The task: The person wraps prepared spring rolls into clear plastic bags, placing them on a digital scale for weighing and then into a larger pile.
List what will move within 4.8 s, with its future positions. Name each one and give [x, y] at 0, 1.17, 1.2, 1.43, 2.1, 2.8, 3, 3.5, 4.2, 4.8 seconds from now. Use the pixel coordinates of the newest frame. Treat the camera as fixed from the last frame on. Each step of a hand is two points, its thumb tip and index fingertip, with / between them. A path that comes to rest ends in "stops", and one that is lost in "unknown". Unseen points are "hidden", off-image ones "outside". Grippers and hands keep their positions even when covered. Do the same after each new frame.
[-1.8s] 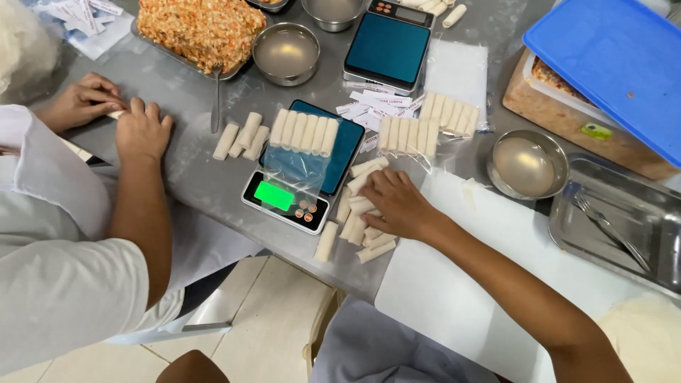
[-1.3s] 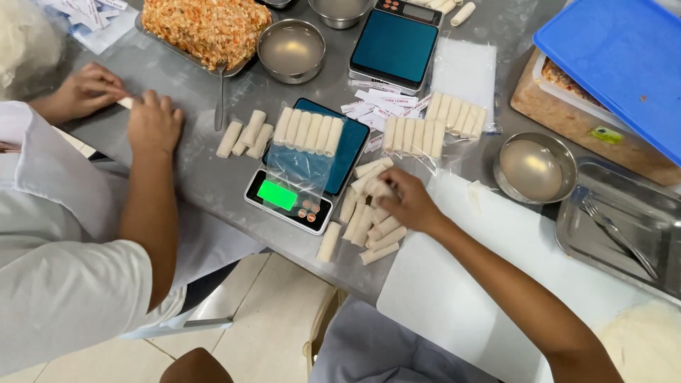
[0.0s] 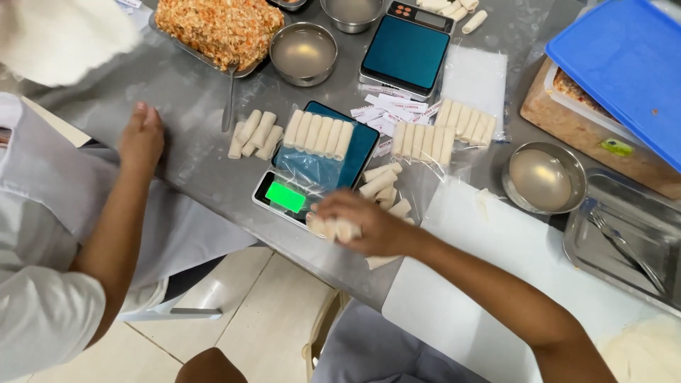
bunch of spring rolls: [334, 228] [325, 144] stops
spring roll: hidden [262, 275] [265, 268] [280, 199] [311, 121] stops
spring roll: hidden hidden hidden hidden hidden hidden [366, 200] [335, 236] [359, 259] [364, 259]
spring roll: hidden hidden hidden hidden [396, 233] [397, 244] [423, 217] [410, 210] [398, 216] [330, 131]
left hand: [160, 119]/[157, 102] [235, 265]/[232, 253] [241, 266]/[237, 254] [281, 201]/[262, 181] [369, 167]/[375, 148] [390, 215]/[390, 199] [370, 199]/[376, 186] [324, 225]/[348, 235] [366, 261]/[359, 245] [368, 265]/[363, 247]
right hand: [325, 240]/[315, 219] [327, 159]/[323, 119] [329, 159]/[326, 118] [374, 179]/[375, 149] [444, 244]/[440, 229] [405, 247]/[405, 238] [423, 224]/[423, 207] [405, 210]/[406, 198] [397, 212]/[393, 216] [328, 144]/[333, 127]

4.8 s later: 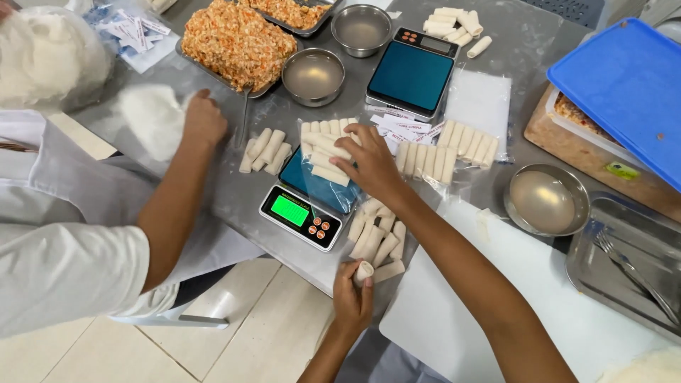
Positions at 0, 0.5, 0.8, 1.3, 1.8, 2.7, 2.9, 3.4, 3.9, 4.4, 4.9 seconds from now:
bunch of spring rolls: [328, 165] [328, 165] [328, 165] [328, 165] [328, 165] [328, 165] [328, 165] [328, 165] [328, 165] [325, 163] [311, 172]
spring roll: [363, 273] [351, 267] [338, 259] [330, 265] [353, 273] [317, 188] [317, 188] [317, 188] [317, 188] [317, 188] hidden
left hand: [366, 280]/[362, 262] [350, 268]/[346, 254] [334, 258]/[325, 241] [324, 265]/[318, 251] [352, 272]/[346, 258] [315, 206]/[298, 195] [310, 217]/[294, 198] [342, 288]/[329, 270] [364, 290]/[353, 270] [364, 291]/[355, 271] [365, 290]/[359, 272]
right hand: [331, 162]/[337, 147] [419, 223]/[417, 213] [429, 264]/[427, 255] [381, 284]/[378, 265] [381, 252]/[375, 241] [385, 235]/[388, 214] [385, 241]/[387, 221] [371, 217]/[364, 208] [336, 174]/[331, 165] [312, 175]/[319, 128] [312, 193]/[301, 152]

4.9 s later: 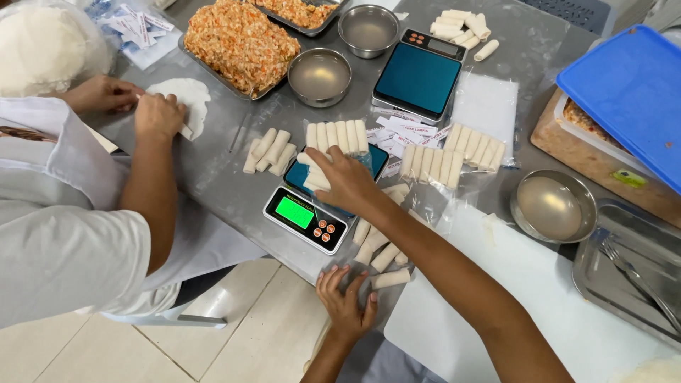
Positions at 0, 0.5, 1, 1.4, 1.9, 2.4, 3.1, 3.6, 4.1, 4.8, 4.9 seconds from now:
clear plastic bag of spring rolls: [337, 141] [337, 141] [361, 180] [481, 272] [462, 296] stops
bunch of spring rolls: [318, 172] [386, 184] [551, 360] [553, 365] [553, 365] [546, 365] [541, 368] [523, 362] [526, 362] [491, 367] [496, 368]
left hand: [371, 293]/[365, 274] [357, 246]/[340, 220] [360, 152]/[367, 146] [488, 252]/[514, 253] outside/[570, 371] [520, 359]/[527, 357] [554, 381]/[553, 365] [513, 333]/[537, 337] [535, 363]/[533, 339] [519, 347]/[510, 329] [523, 347]/[519, 334]
right hand: [318, 193]/[308, 152] [377, 198]/[397, 157] [532, 370]/[570, 346] [596, 380]/[580, 365] outside [566, 382]/[571, 364] outside/[565, 369] outside/[557, 365] outside/[556, 365] outside/[578, 373] outside/[578, 370]

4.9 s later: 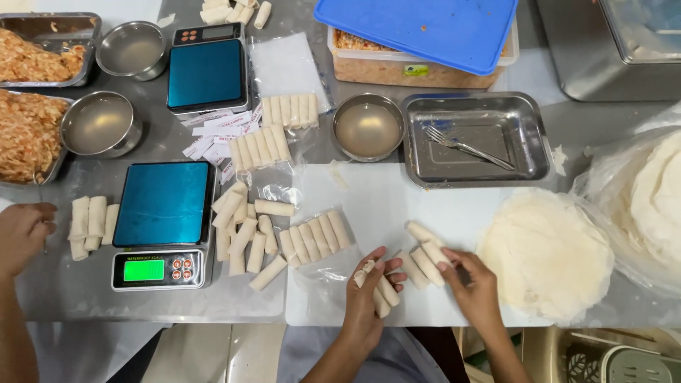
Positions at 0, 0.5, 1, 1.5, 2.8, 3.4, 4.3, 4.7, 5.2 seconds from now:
bunch of spring rolls: [378, 287] [403, 282] [389, 285] [387, 286] [371, 273] [396, 285] [392, 294] [388, 293] [392, 288]
spring roll: [425, 234] [425, 234] [425, 234] [415, 255] [463, 250] [463, 250] [463, 250] [433, 263] [434, 257]
left hand: [379, 260]/[383, 249] [407, 257]/[414, 247] [400, 265]/[398, 249] [395, 270]/[391, 253] [387, 269]/[373, 247] [402, 266]/[409, 248] [405, 277]/[400, 255] [397, 272]/[396, 255] [400, 274]/[399, 253]
right hand: [442, 267]/[446, 246] [422, 286]/[423, 261] [421, 273]/[413, 260] [418, 269]/[422, 240] [410, 279]/[414, 261] [416, 289]/[417, 264] [431, 283]/[428, 266] [436, 279]/[439, 252] [413, 296]/[412, 267]

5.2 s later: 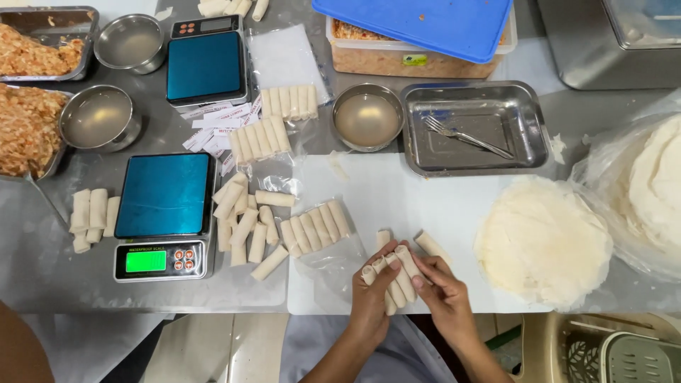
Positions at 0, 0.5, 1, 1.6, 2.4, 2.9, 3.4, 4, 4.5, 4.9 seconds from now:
clear plastic bag of spring rolls: [319, 238] [319, 238] [319, 238] [333, 251] [330, 250] [332, 258] [327, 256] [326, 256] [335, 253] [339, 256]
bunch of spring rolls: [393, 277] [401, 282] [374, 305] [385, 308] [377, 299] [342, 276] stops
left hand: [400, 261]/[398, 241] [371, 291]/[345, 246] [336, 302]/[336, 306] [368, 331]/[369, 317] [366, 330]/[368, 310] [362, 333]/[363, 313] [340, 327]/[339, 304] [341, 332]/[338, 306] [393, 312]/[358, 262] [409, 279]/[399, 256]
right hand: [413, 283]/[411, 255] [397, 303]/[418, 254] [371, 320]/[378, 286] [379, 332]/[396, 289] [371, 316]/[387, 274] [341, 295]/[359, 251] [352, 304]/[351, 271] [339, 319]/[336, 310] [451, 266]/[453, 246] [440, 260]/[440, 244]

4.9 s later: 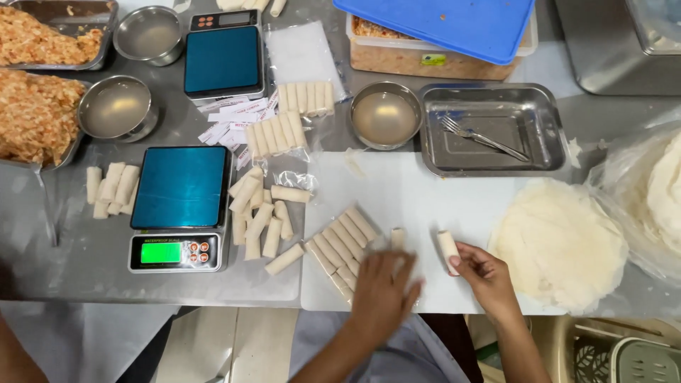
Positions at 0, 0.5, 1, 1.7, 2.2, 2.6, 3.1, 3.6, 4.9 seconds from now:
spring roll: [449, 252] [470, 257] [462, 271] [458, 277] [456, 270] [438, 261] [416, 187] [400, 128] [413, 294]
spring roll: [398, 240] [435, 251] [445, 273] [438, 274] [442, 278] [430, 275] [413, 191] [398, 133] [404, 300]
left hand: [423, 278]/[414, 255] [441, 252]/[435, 228] [441, 270]/[442, 254] [442, 278]/[442, 255] [441, 285]/[443, 263] [434, 280]/[406, 238] [355, 254]/[339, 224] [303, 248]/[305, 247] [400, 269]/[406, 249]
right hand: [452, 260]/[452, 244] [473, 272]/[475, 248] [459, 291]/[468, 265] [462, 292]/[472, 269] [459, 290]/[464, 260] [437, 290]/[450, 252] [419, 204]/[417, 178] [400, 134]/[403, 115] [407, 305]/[422, 294]

